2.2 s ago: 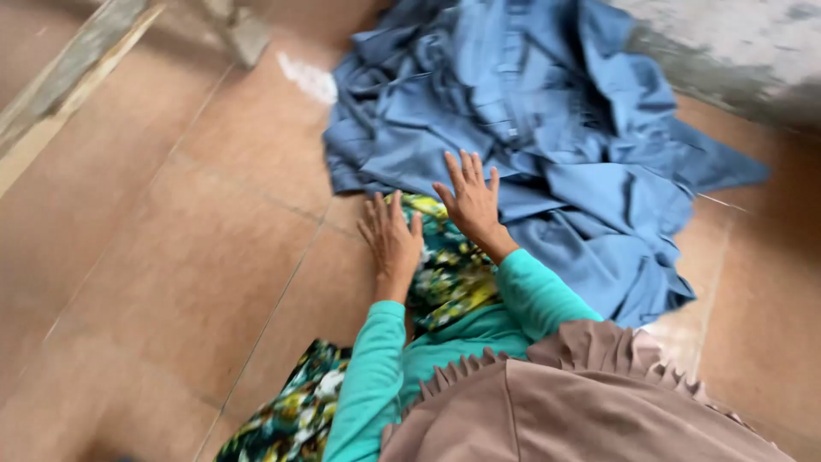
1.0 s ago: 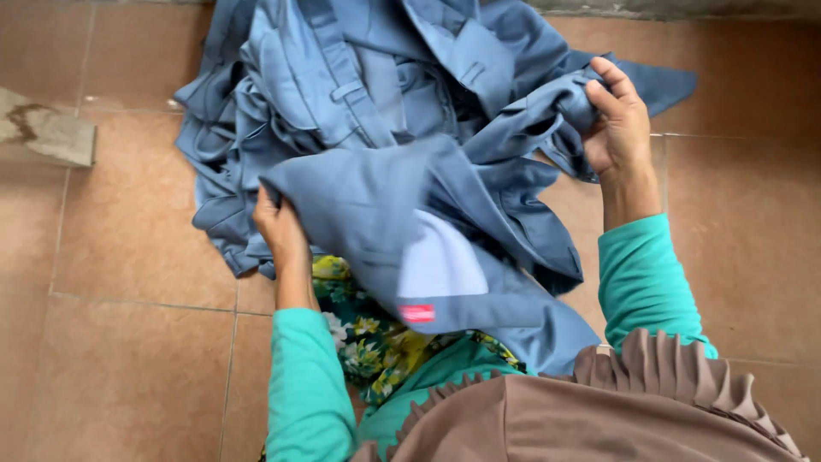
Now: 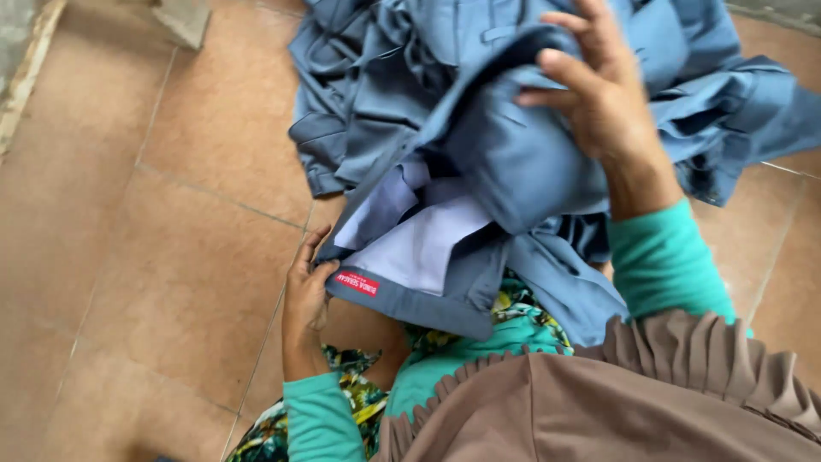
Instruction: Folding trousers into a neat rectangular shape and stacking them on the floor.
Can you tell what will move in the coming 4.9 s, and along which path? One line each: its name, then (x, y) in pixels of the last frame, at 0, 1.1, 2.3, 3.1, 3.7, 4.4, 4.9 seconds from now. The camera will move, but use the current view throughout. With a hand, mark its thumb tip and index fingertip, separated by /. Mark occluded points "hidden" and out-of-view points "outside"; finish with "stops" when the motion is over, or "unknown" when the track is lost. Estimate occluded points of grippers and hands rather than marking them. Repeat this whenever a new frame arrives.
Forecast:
blue trousers: (481, 205) (364, 213) (403, 229) (344, 245) (223, 322) (225, 352) (224, 365)
left hand: (334, 268)/(326, 227) (295, 275)/(315, 284) (231, 281)/(225, 287) (186, 342)/(217, 331) (22, 456)/(73, 440) outside outside
right hand: (550, 63)/outside (339, 70)/(343, 68) (327, 271)/(310, 254) (336, 295)/(302, 288) (328, 271)/(295, 265) (301, 232)/(284, 233) (330, 177)/(311, 178)

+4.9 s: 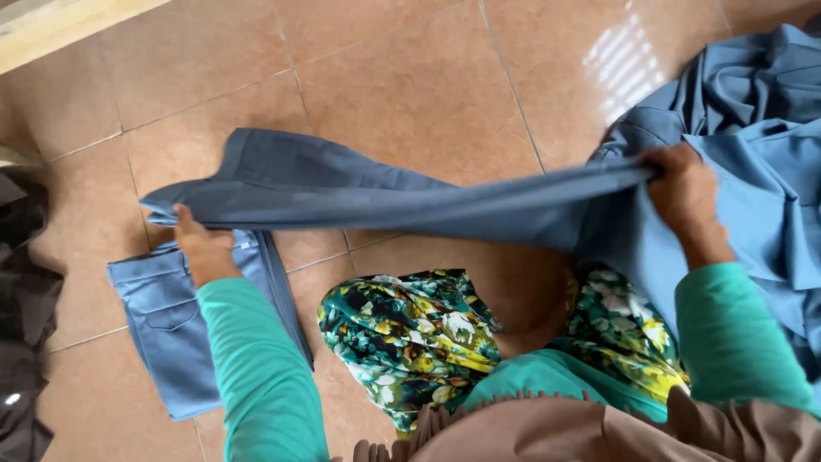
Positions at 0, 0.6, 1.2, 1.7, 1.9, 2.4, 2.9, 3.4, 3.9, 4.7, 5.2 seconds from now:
blue trousers: (423, 203) (415, 201) (376, 182) (413, 150) (387, 177) (386, 176) (381, 180) (378, 179) (388, 172) (379, 182) (421, 187)
left hand: (171, 203)/(187, 198) (179, 246)/(172, 235) (368, 214)/(383, 182) (296, 191)/(312, 147) (357, 240)/(355, 222) (416, 242)/(411, 218) (412, 240)/(404, 216) (411, 241)/(404, 222) (409, 234)/(403, 215) (412, 245)/(411, 225) (474, 237)/(473, 218)
right hand: (659, 171)/(648, 155) (525, 264)/(514, 256) (533, 226)/(529, 222) (593, 143)/(577, 136) (566, 217)/(555, 206) (554, 168)/(568, 158) (572, 196)/(586, 182) (545, 125)/(546, 113) (562, 143)/(581, 105) (561, 185)/(587, 174) (663, 144)/(669, 125)

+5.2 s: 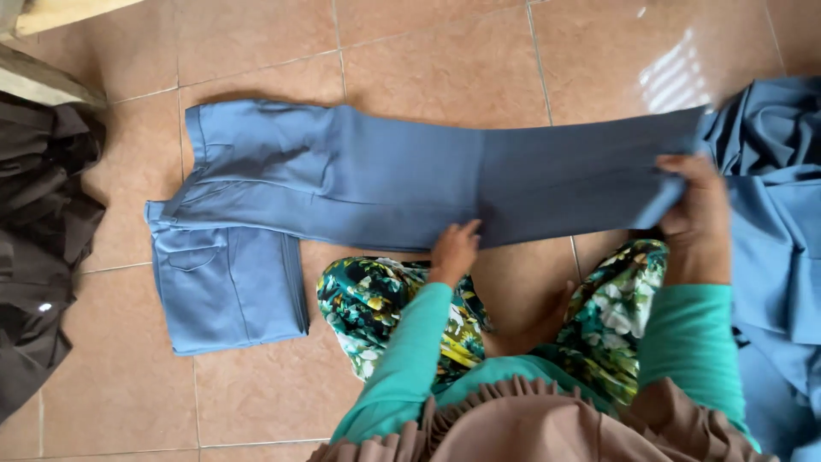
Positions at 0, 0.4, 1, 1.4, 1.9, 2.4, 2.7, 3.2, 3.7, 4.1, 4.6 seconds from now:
blue trousers: (430, 182) (426, 177) (392, 175) (434, 173) (505, 177) (498, 185) (472, 193) (407, 148) (468, 183) (483, 217) (282, 211)
left hand: (474, 238)/(476, 220) (508, 227)/(514, 221) (386, 213)/(376, 194) (439, 231)/(439, 212) (401, 204)/(424, 206) (436, 238)/(403, 226) (426, 237)/(411, 240) (452, 162)/(441, 140) (432, 239)/(436, 245) (432, 259)/(423, 244) (163, 330)/(144, 313)
right hand: (663, 167)/(671, 150) (536, 153)/(556, 125) (528, 225)/(553, 203) (576, 193)/(582, 174) (444, 219)/(453, 182) (507, 276)/(524, 225) (506, 277)/(508, 227) (462, 242)/(461, 231) (495, 243)/(486, 247) (559, 213)/(556, 216) (287, 122)/(284, 86)

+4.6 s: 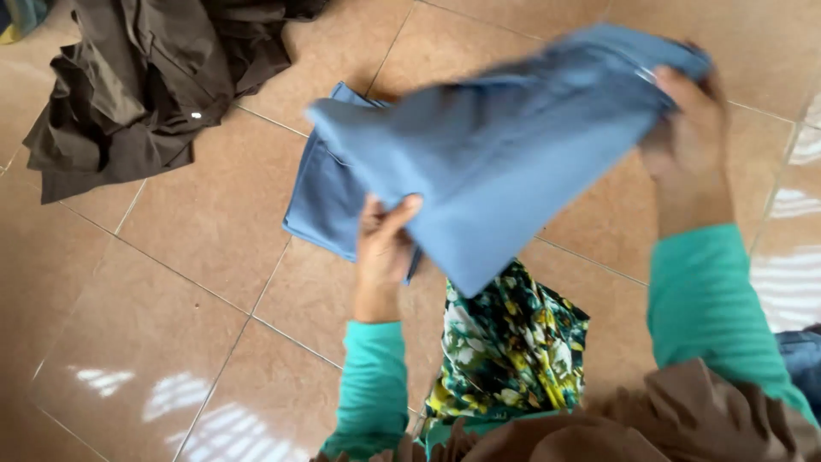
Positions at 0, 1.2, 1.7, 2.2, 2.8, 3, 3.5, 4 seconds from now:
blue trousers: (500, 154) (323, 144) (626, 241) stops
left hand: (416, 209)/(401, 182) (362, 231)/(332, 216) (447, 196)/(421, 168) (547, 207)/(527, 177) (725, 318)/(730, 279) (797, 395)/(817, 359) outside outside
right hand: (661, 83)/(683, 46) (408, 161)/(409, 132) (464, 174)/(475, 144) (577, 214)/(604, 190) (763, 339)/(806, 338) outside outside outside

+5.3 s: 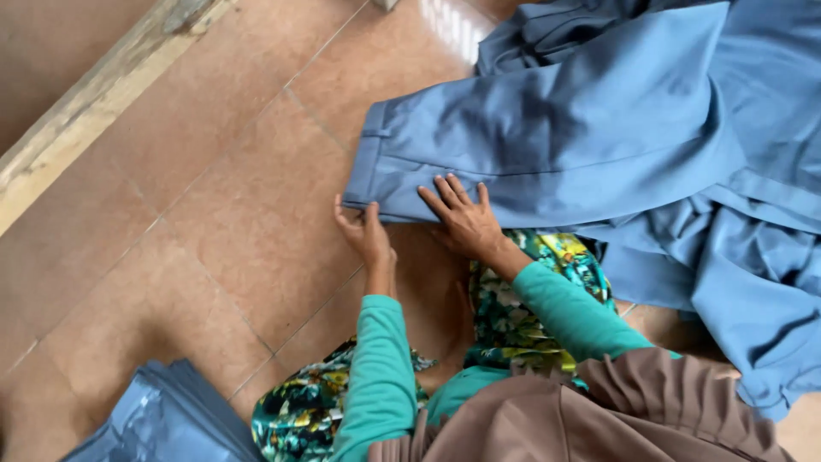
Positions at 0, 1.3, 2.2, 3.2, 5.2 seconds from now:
blue trousers: (564, 148) (307, 261) (310, 240) (303, 252) (332, 257)
left hand: (377, 194)/(337, 197) (352, 270)/(338, 251) (328, 281)/(306, 260) (382, 311)/(375, 299) (314, 343)/(291, 345)
right hand: (436, 230)/(423, 190) (457, 186)/(466, 168) (405, 91)/(402, 82) (486, 180)/(486, 165) (550, 180)/(543, 146)

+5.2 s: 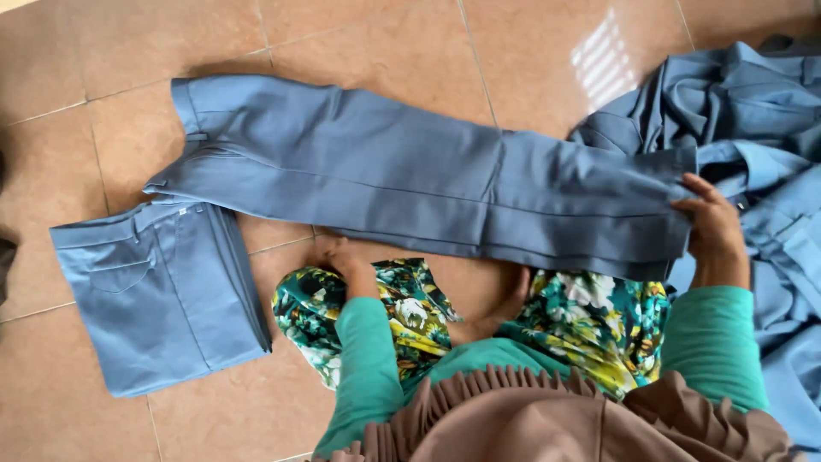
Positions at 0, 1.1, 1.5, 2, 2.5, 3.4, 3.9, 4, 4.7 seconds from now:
blue trousers: (423, 177) (438, 177) (431, 172) (350, 163) (347, 163) (367, 150) (360, 153) (366, 154) (508, 171)
left hand: (356, 246)/(333, 238) (502, 253)/(500, 250) (528, 267)/(515, 232) (396, 204)/(391, 220) (343, 201)/(326, 207) (360, 172)/(352, 147) (384, 198)/(369, 193) (385, 198)/(371, 190) (501, 244)/(505, 225)
right hand: (680, 206)/(689, 173) (700, 170)/(731, 125) (632, 148)/(684, 66) (507, 199)/(521, 185) (489, 215)/(499, 208) (486, 231)/(484, 199) (523, 216)/(532, 209) (523, 204)/(543, 200) (632, 163)/(640, 147)

